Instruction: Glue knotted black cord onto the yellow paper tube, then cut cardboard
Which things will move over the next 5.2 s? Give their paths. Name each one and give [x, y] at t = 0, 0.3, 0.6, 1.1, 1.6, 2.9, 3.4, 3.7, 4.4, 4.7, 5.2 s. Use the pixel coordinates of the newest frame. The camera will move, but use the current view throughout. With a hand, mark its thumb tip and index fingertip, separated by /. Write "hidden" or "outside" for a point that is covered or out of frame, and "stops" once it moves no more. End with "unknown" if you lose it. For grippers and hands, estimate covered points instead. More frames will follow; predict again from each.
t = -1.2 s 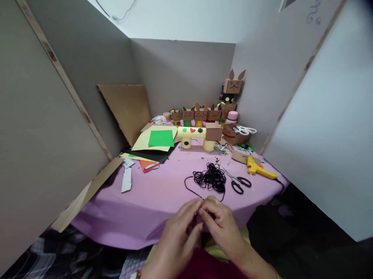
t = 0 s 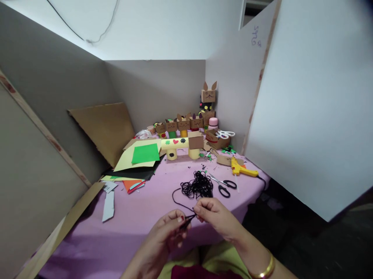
knotted black cord: [189, 219] [191, 216] [190, 214] [197, 227] [191, 225] [192, 232] [201, 215] [195, 231] [183, 222] [183, 216] [186, 213]
left hand: [186, 217]/[185, 221] [175, 212]/[172, 214] [195, 224]/[190, 231] [176, 218]/[175, 215] [191, 231]/[196, 228] [194, 233]/[194, 241] [184, 232]/[185, 234] [186, 219]/[188, 215] [183, 214]/[184, 220] [180, 208]/[177, 215] [183, 205]/[181, 212]
right hand: [193, 207]/[199, 220] [196, 203]/[201, 215] [196, 204]/[198, 216] [194, 212]/[198, 223] [189, 217]/[193, 234] [190, 216]/[197, 228] [203, 200]/[206, 211] [196, 213]/[203, 220] [191, 200]/[194, 216] [185, 220]/[187, 220] [188, 223]/[186, 220]

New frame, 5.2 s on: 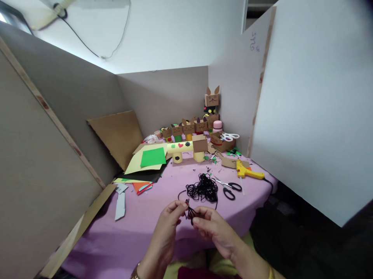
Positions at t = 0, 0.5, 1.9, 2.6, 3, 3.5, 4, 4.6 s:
knotted black cord: [190, 212] [189, 212] [193, 215] [191, 217] [189, 217] [190, 219] [194, 217] [197, 220]
left hand: [188, 204]/[185, 211] [186, 204]/[184, 210] [191, 211]/[191, 215] [192, 211]/[190, 217] [187, 209]/[185, 213] [190, 212]/[189, 217] [195, 214]/[193, 217] [197, 218]/[197, 222]
right hand: [191, 221]/[191, 219] [185, 242]/[187, 236] [192, 220]/[194, 223] [190, 225]/[198, 225] [197, 227]/[200, 229] [195, 227]/[191, 232] [197, 219]/[194, 213] [198, 215]/[196, 222]

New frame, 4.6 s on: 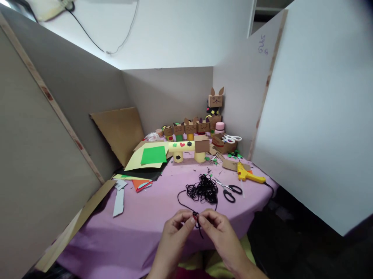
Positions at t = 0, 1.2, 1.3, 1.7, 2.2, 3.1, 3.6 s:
knotted black cord: [197, 221] [201, 228] [202, 230] [197, 223] [194, 219] [193, 219] [185, 209]
left hand: [198, 218]/[198, 223] [201, 222]/[204, 229] [202, 224]/[204, 230] [197, 221]/[196, 221] [188, 214]/[190, 212] [195, 216]/[197, 220] [184, 206]/[185, 208]
right hand: [199, 216]/[196, 223] [199, 217]/[200, 217] [200, 216]/[198, 217] [200, 216]/[197, 215] [195, 223]/[196, 227] [193, 222]/[192, 229] [195, 219]/[193, 216]

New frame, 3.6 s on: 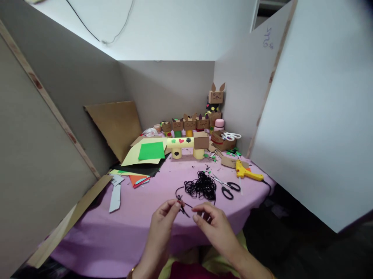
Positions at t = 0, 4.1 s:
right hand: [193, 215]/[190, 213] [242, 180]/[239, 178]

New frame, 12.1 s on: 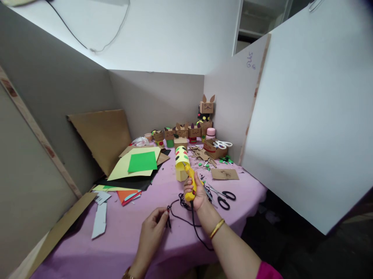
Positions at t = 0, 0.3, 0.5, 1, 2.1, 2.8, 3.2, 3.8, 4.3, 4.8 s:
knotted black cord: [168, 217] [169, 217] [169, 217] [169, 217] [169, 217] [169, 217] [169, 217] [169, 217] [165, 212] [180, 192]
yellow hot glue gun: [191, 180] [192, 180] [192, 180] [193, 181] [194, 182] [193, 179] [194, 182] [199, 186] [223, 180] [232, 176]
left hand: [169, 212]/[170, 215] [169, 212]/[170, 216] [169, 212]/[170, 216] [169, 212]/[170, 216] [169, 212]/[170, 216] [169, 212]/[170, 216] [169, 212]/[170, 216] [169, 212]/[170, 216] [166, 208]/[167, 210] [182, 188]/[182, 192]
right hand: [194, 170]/[192, 180] [196, 170]/[193, 182] [196, 171]/[193, 183] [196, 171]/[193, 181] [196, 172]/[194, 183] [196, 170]/[193, 180] [196, 171]/[195, 183] [200, 177]/[199, 189] [216, 179]/[216, 187] [231, 181]/[232, 175]

